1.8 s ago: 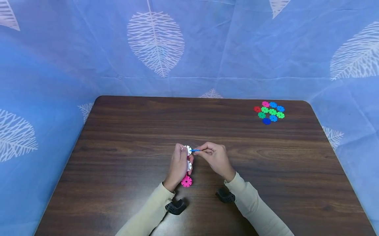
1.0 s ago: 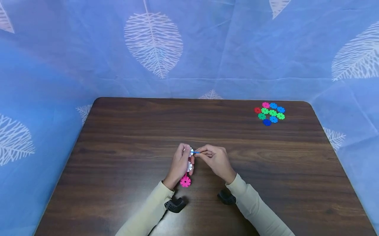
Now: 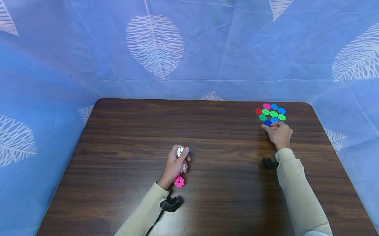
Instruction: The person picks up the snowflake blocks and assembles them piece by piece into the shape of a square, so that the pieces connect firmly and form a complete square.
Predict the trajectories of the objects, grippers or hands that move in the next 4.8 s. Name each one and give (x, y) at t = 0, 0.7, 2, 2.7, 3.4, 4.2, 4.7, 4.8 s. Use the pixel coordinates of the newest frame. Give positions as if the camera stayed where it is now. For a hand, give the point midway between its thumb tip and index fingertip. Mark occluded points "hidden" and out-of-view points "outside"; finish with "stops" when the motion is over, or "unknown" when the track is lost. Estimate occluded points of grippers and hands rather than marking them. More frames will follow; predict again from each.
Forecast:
dark blue snowflake block: (267, 123) (268, 123) (224, 146) (201, 151) (197, 152) (198, 155) (196, 155) (194, 155)
right hand: (270, 126) (274, 126) (232, 144) (208, 149) (204, 150) (205, 153) (218, 149) (227, 146)

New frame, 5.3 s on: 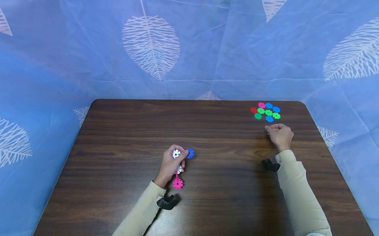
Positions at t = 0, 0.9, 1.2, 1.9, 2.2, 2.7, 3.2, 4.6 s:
light blue snowflake block: (269, 119) (271, 118) (272, 119) (269, 131) (251, 139) (223, 150) (205, 153) (196, 154)
right hand: (272, 127) (274, 121) (275, 122) (276, 129) (259, 138) (229, 150) (211, 153) (202, 155)

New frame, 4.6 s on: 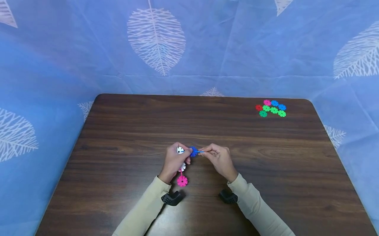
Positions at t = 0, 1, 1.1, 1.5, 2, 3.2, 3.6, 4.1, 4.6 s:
dark green snowflake block: (263, 113) (263, 113) (263, 113) (263, 113) (263, 113) (242, 135) (222, 143) (206, 147) (203, 148)
right hand: (206, 153) (250, 132) (257, 130) (268, 118) (268, 113) (248, 135) (229, 143) (213, 147) (210, 147)

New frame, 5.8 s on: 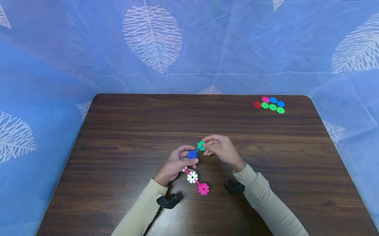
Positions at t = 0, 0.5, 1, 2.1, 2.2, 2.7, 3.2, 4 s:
dark blue snowflake block: (192, 156) (191, 162) (185, 159) (176, 157) (176, 157) (176, 157) (178, 157) (181, 159)
dark green snowflake block: (201, 146) (193, 146) (184, 143) (175, 143) (175, 144) (175, 143) (177, 143) (180, 144)
red snowflake block: (258, 105) (258, 105) (258, 105) (258, 105) (258, 105) (258, 106) (254, 115) (207, 143)
left hand: (201, 154) (200, 151) (192, 148) (182, 145) (182, 145) (181, 145) (182, 145) (185, 147)
right hand: (207, 144) (199, 144) (225, 133) (262, 103) (262, 103) (263, 107) (260, 114) (215, 143)

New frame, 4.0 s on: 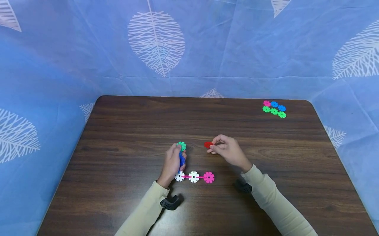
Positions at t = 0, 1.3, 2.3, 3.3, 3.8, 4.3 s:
red snowflake block: (208, 145) (194, 149) (192, 150) (186, 146) stops
left hand: (187, 149) (191, 151) (195, 150) (188, 147) stops
right hand: (216, 146) (199, 150) (200, 151) (290, 115) (289, 113) (291, 120)

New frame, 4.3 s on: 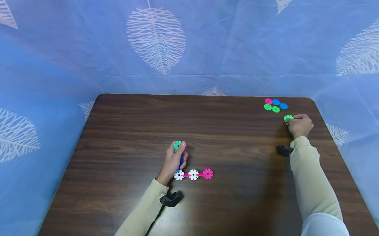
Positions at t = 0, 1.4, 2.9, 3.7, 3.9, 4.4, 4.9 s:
red snowflake block: (188, 145) (190, 146) (189, 145) (185, 143) (184, 143) (181, 144) (180, 142)
light green snowflake block: (288, 119) (202, 144) (195, 145) (191, 143) (190, 142) (186, 142) (186, 140)
right hand: (293, 118) (208, 141) (202, 145) (259, 119) (274, 115) (282, 109) (283, 112)

